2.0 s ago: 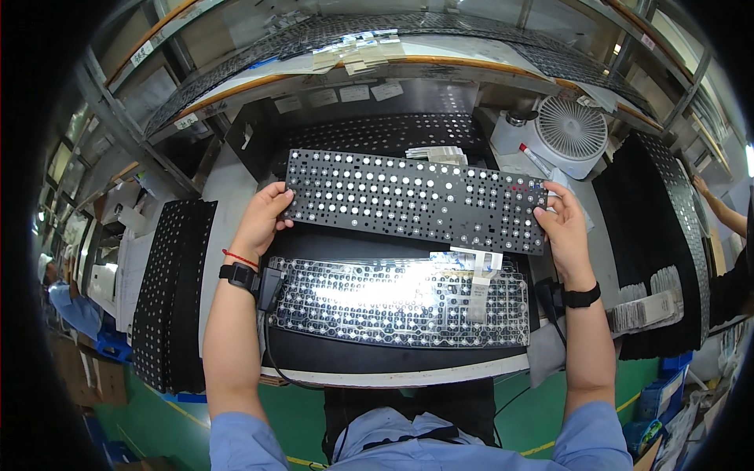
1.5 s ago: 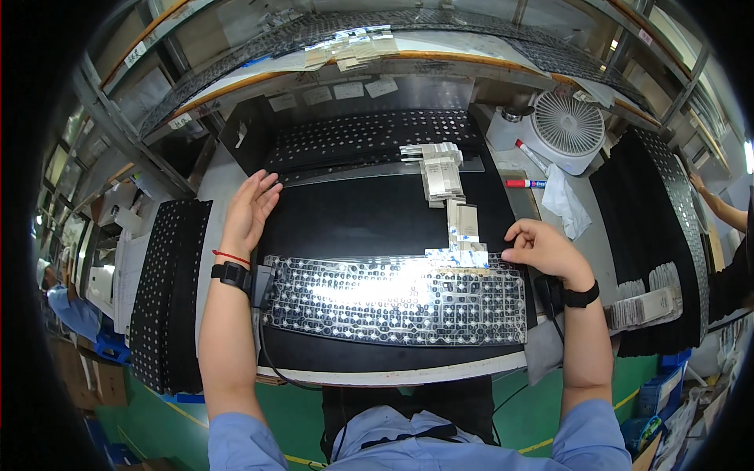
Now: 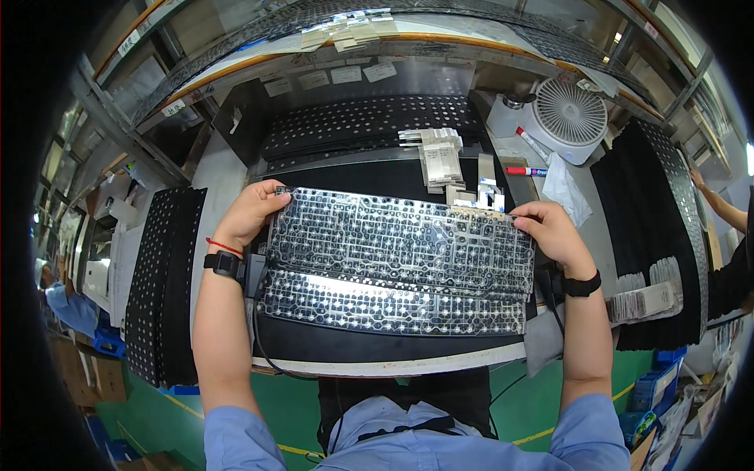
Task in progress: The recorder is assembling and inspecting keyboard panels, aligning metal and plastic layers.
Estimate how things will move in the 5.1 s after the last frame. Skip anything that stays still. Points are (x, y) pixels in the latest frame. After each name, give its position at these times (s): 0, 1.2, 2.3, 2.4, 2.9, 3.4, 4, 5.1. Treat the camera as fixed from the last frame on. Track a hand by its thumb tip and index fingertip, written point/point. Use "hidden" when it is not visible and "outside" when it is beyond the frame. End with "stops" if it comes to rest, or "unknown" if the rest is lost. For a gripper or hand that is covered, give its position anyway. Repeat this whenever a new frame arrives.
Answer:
keyboard membrane panel with black backing: (401, 241) (406, 190) (372, 118) stops
keyboard membrane panel with black backing: hidden (400, 266) (400, 266) (400, 266) (407, 255) (411, 216) (406, 192) (408, 180)
left hand: (288, 195)/(295, 192) (268, 170)/(275, 178) (248, 164)/(256, 157) (247, 162)/(255, 156) (266, 170)/(280, 170) (287, 185)/(292, 194) (271, 171)/(275, 182) (269, 167)/(278, 164)
right hand: (515, 224)/(510, 215) (542, 184)/(536, 196) (535, 191)/(531, 187) (525, 204)/(524, 201) (515, 222)/(512, 220) (529, 197)/(525, 200) (540, 186)/(534, 197) (544, 188)/(541, 187)

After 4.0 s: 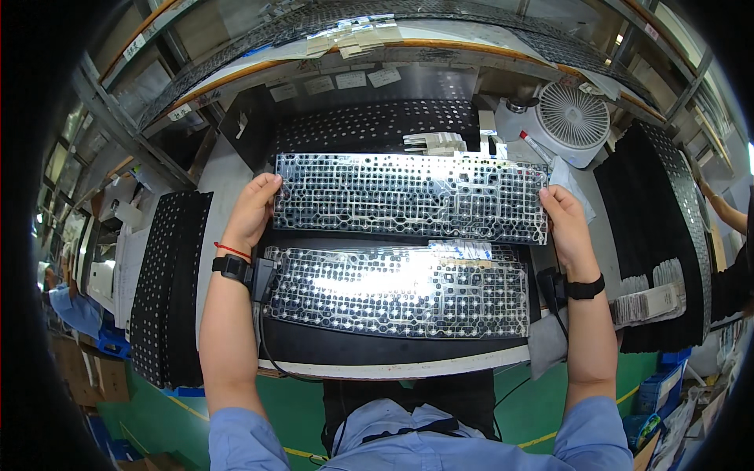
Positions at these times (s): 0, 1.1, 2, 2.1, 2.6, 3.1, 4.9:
keyboard membrane panel with black backing: (411, 197) (413, 184) (380, 123) stops
keyboard membrane panel with black backing: (398, 292) (398, 292) (398, 292) (398, 292) (402, 303) (416, 238) (412, 192)
left hand: (278, 175)/(282, 186) (275, 171)/(284, 169) (256, 168)/(265, 160) (257, 169)/(267, 162) (264, 170)/(275, 168) (291, 193)/(302, 188) (270, 172)/(282, 170)
right hand: (543, 190)/(538, 200) (547, 192)/(545, 190) (520, 218)/(523, 221) (512, 230)/(519, 233) (513, 285)/(513, 263) (529, 213)/(525, 196) (548, 192)/(547, 187)

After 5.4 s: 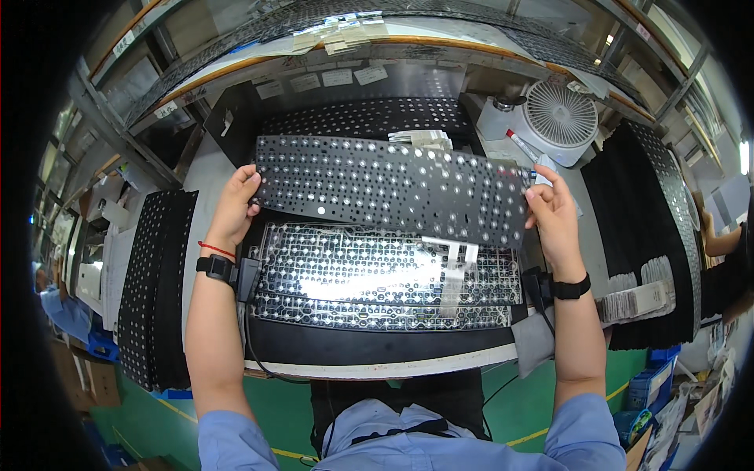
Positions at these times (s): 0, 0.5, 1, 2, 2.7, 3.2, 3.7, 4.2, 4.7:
keyboard membrane panel with black backing: (392, 187) (363, 122) (363, 122) (363, 122) (363, 122) hidden hidden hidden hidden
keyboard membrane panel with black backing: (389, 266) (390, 263) (394, 242) (393, 179) (398, 188) (362, 120) stops
keyboard membrane panel with black backing: hidden hidden hidden (388, 266) (388, 266) (391, 268) (394, 241) (388, 200) (395, 178)
left hand: (258, 174)/(265, 172) (245, 169)/(254, 165) (261, 174)/(277, 176) (255, 169)/(263, 178) (266, 179)/(269, 179) (241, 165)/(250, 160) (264, 174)/(277, 176) (264, 175)/(269, 182) (244, 166)/(254, 177)
right hand: (528, 193)/(532, 169) (500, 243)/(501, 222) (511, 215)/(510, 216) (534, 186)/(526, 198) (525, 196)/(532, 167) (502, 236)/(505, 224) (511, 216)/(510, 216) (518, 197)/(514, 204) (540, 184)/(529, 190)

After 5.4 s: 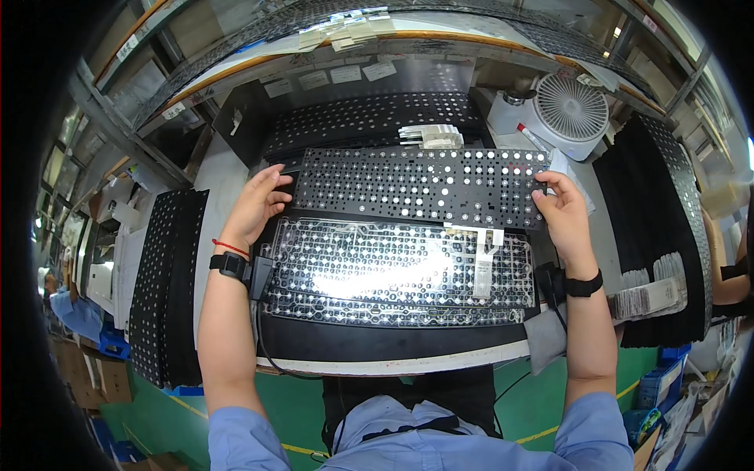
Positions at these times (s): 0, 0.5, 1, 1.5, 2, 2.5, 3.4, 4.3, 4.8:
keyboard membrane panel with black backing: (419, 186) (416, 178) (378, 133) (372, 119) (372, 119) (372, 119) (372, 119) hidden hidden
keyboard membrane panel with black backing: (401, 264) (401, 264) (401, 264) (403, 263) (405, 220) (403, 192) (410, 183) (373, 119) (373, 119)
keyboard membrane panel with black backing: hidden hidden hidden hidden (399, 273) (399, 273) (399, 273) (404, 267) (408, 226)
left hand: (276, 173)/(283, 168) (287, 183)/(290, 183) (259, 170)/(265, 165) (264, 169)/(275, 165) (285, 180)/(293, 190) (270, 169)/(280, 175) (278, 175)/(283, 165) (260, 166)/(270, 161) (281, 173)/(296, 176)
right hand: (536, 194)/(536, 177) (538, 192)/(539, 172) (537, 190)/(540, 171) (514, 240)/(511, 230) (523, 208)/(521, 206) (534, 186)/(529, 197) (540, 190)/(540, 176) (514, 253)/(512, 232) (524, 210)/(522, 210)

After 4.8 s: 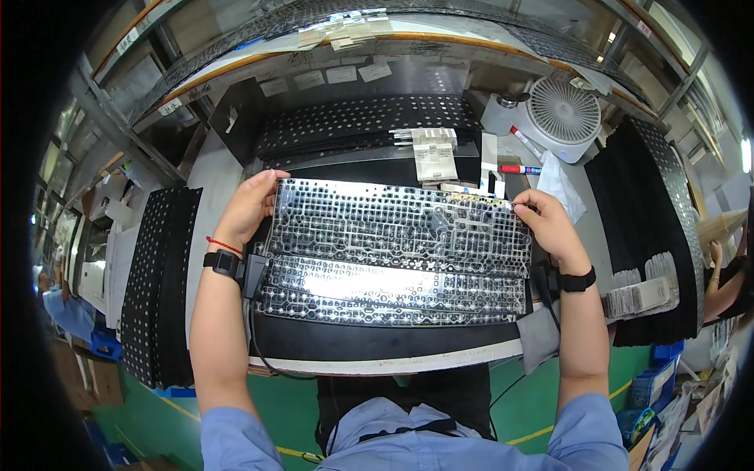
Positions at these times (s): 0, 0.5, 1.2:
keyboard membrane panel with black backing: (401, 226) (392, 195) (394, 176)
left hand: (274, 172)/(288, 176) (266, 168)/(274, 171) (261, 165)/(266, 173)
right hand: (515, 210)/(514, 211) (521, 193)/(516, 196) (530, 184)/(524, 190)

